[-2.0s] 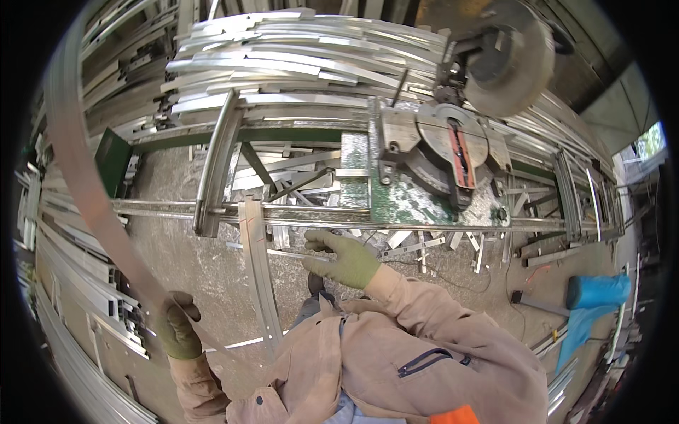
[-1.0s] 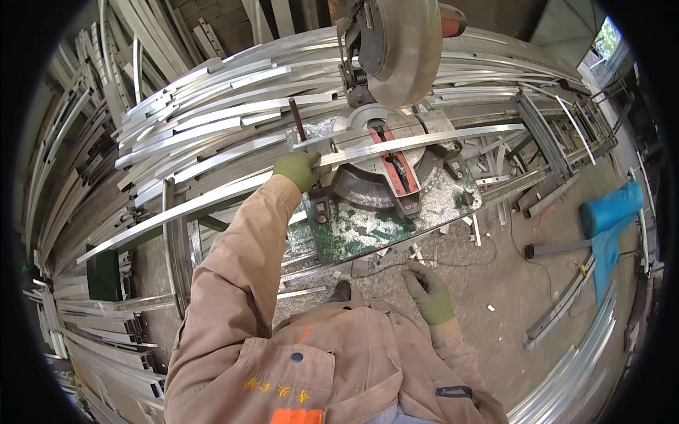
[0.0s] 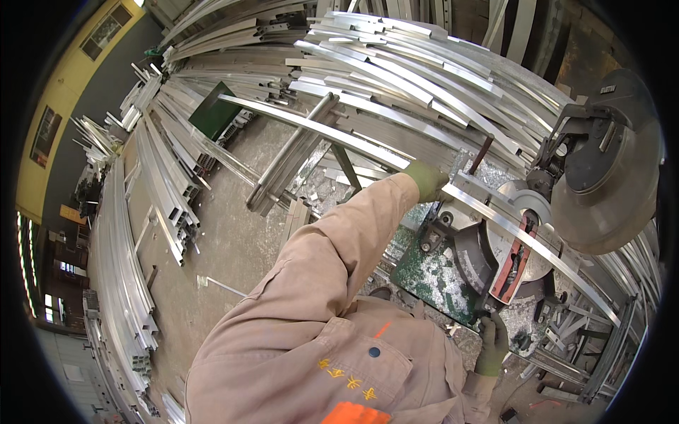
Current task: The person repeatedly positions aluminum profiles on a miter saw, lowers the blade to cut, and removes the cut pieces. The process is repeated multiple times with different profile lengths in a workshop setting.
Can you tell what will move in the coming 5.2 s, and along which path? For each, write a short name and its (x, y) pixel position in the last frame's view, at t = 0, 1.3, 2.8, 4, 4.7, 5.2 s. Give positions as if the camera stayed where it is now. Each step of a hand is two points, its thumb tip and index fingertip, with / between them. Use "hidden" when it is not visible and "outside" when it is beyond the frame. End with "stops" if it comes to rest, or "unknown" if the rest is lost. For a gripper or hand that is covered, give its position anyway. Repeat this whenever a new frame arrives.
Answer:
long aluminum profile: (403, 165) (437, 169) (434, 168) (416, 164) stops
miter saw swivel head with blade guard: (605, 170) (582, 179) (568, 154) (576, 169) (613, 197) (599, 261)
left hand: (448, 200)/(438, 183) (449, 187)/(430, 163) (443, 185)/(432, 166) (444, 195)/(431, 168) (457, 196)/(438, 173) (458, 197)/(435, 176)
right hand: (488, 323)/(490, 316) (463, 319)/(475, 321) (457, 309)/(482, 306) (459, 311)/(477, 308) unknown

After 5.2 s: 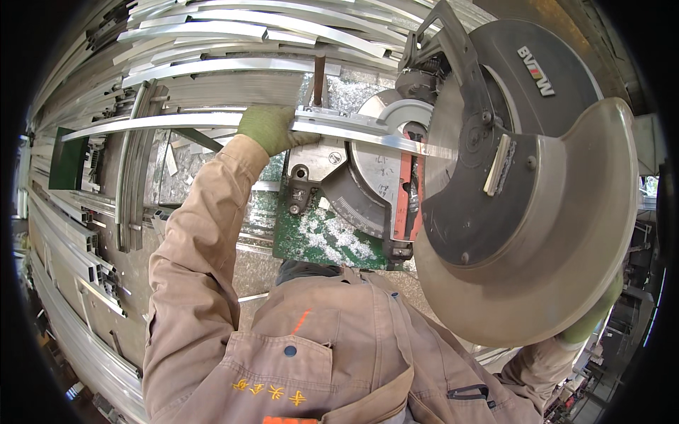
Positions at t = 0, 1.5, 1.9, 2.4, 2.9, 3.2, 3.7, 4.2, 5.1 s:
long aluminum profile: (260, 121) (276, 116) (275, 116) (270, 114) (267, 119) (254, 119) (249, 120) stops
miter saw swivel head with blade guard: (530, 196) (449, 73) (444, 68) (446, 63) (517, 90) (522, 83) (528, 175) (517, 191) (506, 183)
left hand: (318, 139)/(285, 122) (306, 132)/(286, 108) (305, 133)/(284, 109) (308, 134)/(284, 109) (329, 137)/(292, 108) (324, 137)/(288, 111) (333, 140)/(296, 108) (329, 141)/(291, 108) (331, 141)/(297, 100)
right hand: (570, 256)/(588, 229) (374, 252)/(407, 231) (380, 256)/(404, 234) (387, 253)/(411, 235) (557, 235)/(570, 224) unknown

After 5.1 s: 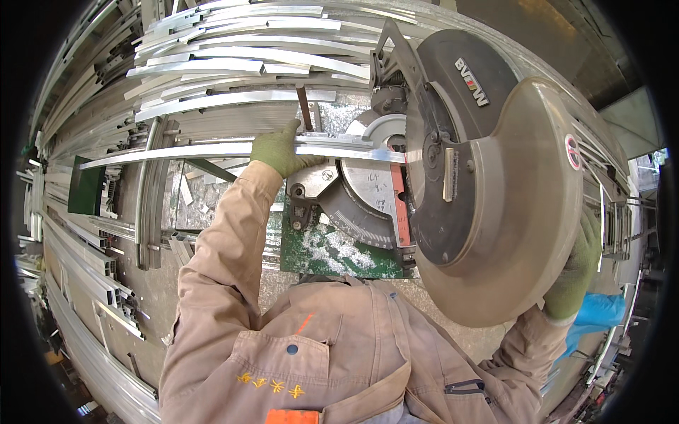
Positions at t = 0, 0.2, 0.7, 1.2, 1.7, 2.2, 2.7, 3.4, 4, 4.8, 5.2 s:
miter saw swivel head with blade guard: (493, 180) (495, 179) (479, 181) (461, 174) (470, 174) (469, 174) (485, 162) (485, 172) (475, 174) (486, 170) (483, 172)
right hand: (533, 237)/(556, 202) (535, 236)/(556, 200) (530, 225)/(551, 198) (533, 222)/(550, 194) (533, 216)/(554, 186) (532, 217)/(553, 189) (551, 191)/(571, 162) (538, 212)/(561, 187) (533, 220)/(554, 200) (539, 220)/(555, 198) (538, 223)/(554, 199)

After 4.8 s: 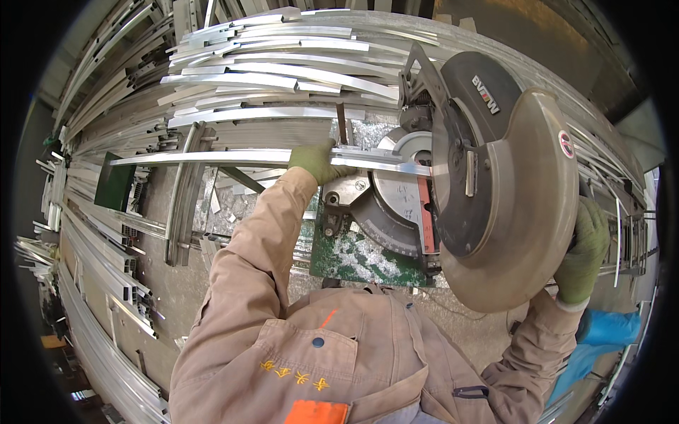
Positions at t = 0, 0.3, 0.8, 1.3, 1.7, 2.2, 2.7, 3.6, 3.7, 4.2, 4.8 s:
long aluminum profile: (281, 157) (280, 157) (283, 158) (282, 157) (282, 157) (280, 158) (279, 158) (278, 157) (276, 158) (274, 154) (269, 196)
miter saw swivel head with blade guard: (504, 182) (501, 184) (505, 184) (503, 184) (502, 184) (498, 187) (493, 192) (484, 200) (487, 202) (525, 111) (482, 84)
right hand: (550, 220)/(563, 199) (548, 223)/(562, 200) (549, 220)/(564, 194) (548, 221)/(563, 199) (547, 220)/(563, 199) (542, 222)/(557, 208) (537, 229)/(551, 217) (514, 256)/(527, 244) (520, 254)/(532, 241) (588, 71)/(603, 42) (401, 257)/(420, 234)

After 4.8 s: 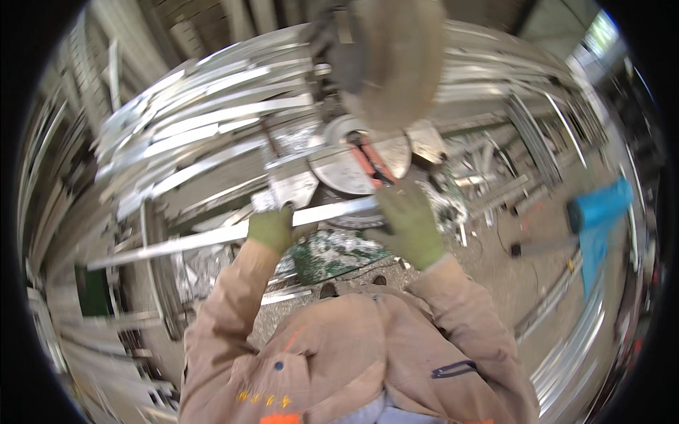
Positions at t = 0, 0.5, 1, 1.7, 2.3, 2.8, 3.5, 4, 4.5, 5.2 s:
long aluminum profile: (236, 232) (219, 196) (527, 115) (478, 123) (481, 145) stops
long aluminum profile: hidden hidden hidden (244, 342) (223, 340) (226, 340) (266, 321) (301, 307) (239, 311) (243, 217)
left hand: (313, 231)/(285, 218) (352, 334)/(339, 307) (367, 285)/(368, 276) (330, 302)/(325, 299) (232, 332)/(229, 337) (226, 327)/(234, 331) (294, 299)/(291, 307) (305, 316)/(288, 313) (320, 265)/(298, 258) (294, 210)/(275, 201)
right hand: (373, 225)/(379, 197) (401, 262)/(412, 251) (497, 232)/(491, 244) (485, 193)/(494, 197) (493, 210)/(497, 214) (431, 251)/(436, 260) (284, 281)/(291, 283) (353, 229)/(344, 237) (409, 189)/(389, 198) (381, 177)/(370, 190)

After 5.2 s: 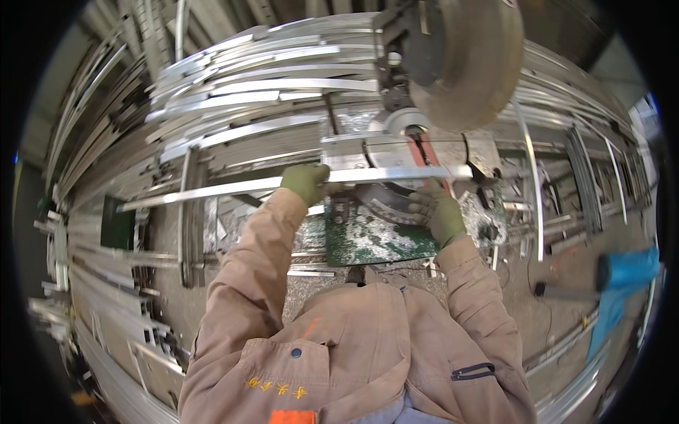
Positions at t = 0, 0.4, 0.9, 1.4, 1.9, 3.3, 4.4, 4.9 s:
long aluminum profile: (286, 182) (276, 166) (275, 157) (282, 155) (279, 156) (276, 159) (274, 160) (287, 153)
miter saw swivel head with blade guard: (462, 58) (462, 58) (462, 58) (462, 58) (462, 58) (420, 61) (468, 54) (468, 54)
left hand: (338, 189)/(322, 176) (325, 166)/(306, 161) (323, 162)/(305, 155) (332, 158)/(312, 152) (329, 161)/(313, 153) (318, 158)/(303, 153) (330, 162)/(313, 155) (323, 161)/(308, 153)
right hand: (432, 177)/(418, 188) (442, 225)/(428, 235) (457, 251)/(452, 256) (430, 242)/(442, 244) (426, 240)/(447, 241) (425, 242)/(441, 240) (432, 242)/(439, 237) (479, 230)/(492, 238)

